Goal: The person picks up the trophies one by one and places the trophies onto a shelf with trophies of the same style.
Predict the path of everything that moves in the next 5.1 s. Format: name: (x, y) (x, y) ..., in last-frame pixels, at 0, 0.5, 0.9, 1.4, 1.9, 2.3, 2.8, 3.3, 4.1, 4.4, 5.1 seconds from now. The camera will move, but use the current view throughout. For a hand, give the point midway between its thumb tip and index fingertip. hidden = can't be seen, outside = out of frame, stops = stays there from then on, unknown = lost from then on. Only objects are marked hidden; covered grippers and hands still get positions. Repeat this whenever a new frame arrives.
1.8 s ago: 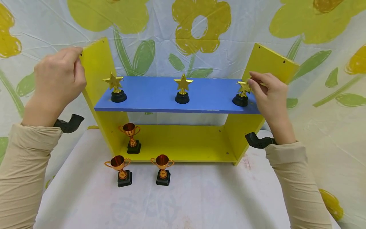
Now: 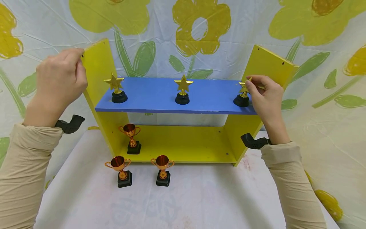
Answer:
right hand: (253, 79) (253, 79) (255, 76) (258, 75) (255, 80) (248, 88) (243, 100) (237, 112) (224, 126) (218, 129) (206, 132)

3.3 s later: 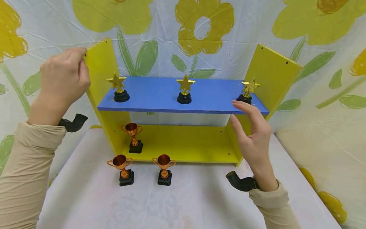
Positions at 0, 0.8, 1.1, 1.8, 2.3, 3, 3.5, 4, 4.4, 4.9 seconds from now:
right hand: (239, 111) (226, 126) (220, 128) (208, 132) (199, 135) (190, 139) (185, 142) (182, 145) (177, 148) (170, 154)

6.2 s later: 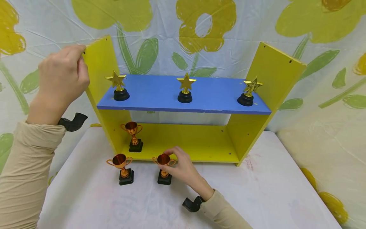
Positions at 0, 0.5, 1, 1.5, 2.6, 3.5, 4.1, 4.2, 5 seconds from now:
bronze cup trophy: (164, 169) (165, 168) (168, 163) (170, 157) (177, 142) (180, 140) stops
right hand: (167, 161) (169, 159) (172, 153) (175, 146) (183, 131) (185, 130) (185, 129) (185, 129) (185, 126)

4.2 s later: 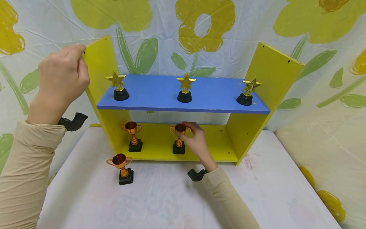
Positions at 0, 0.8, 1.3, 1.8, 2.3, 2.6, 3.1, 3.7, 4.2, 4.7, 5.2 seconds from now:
right hand: (185, 128) (185, 126) (180, 128) (174, 130) (167, 132) (162, 133) (150, 137) (136, 147) (126, 157) (124, 160) (125, 160)

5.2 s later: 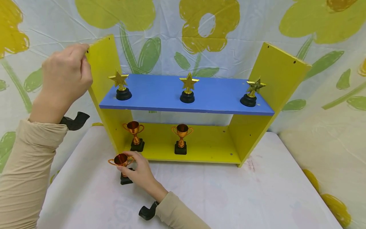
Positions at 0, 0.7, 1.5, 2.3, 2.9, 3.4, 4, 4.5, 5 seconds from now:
bronze cup trophy: (124, 169) (126, 168) (136, 161) (159, 159) (173, 159) (186, 156) (201, 152) (218, 148) (227, 146)
right hand: (126, 160) (128, 158) (138, 152) (162, 150) (177, 150) (192, 146) (209, 142) (227, 137) (236, 135)

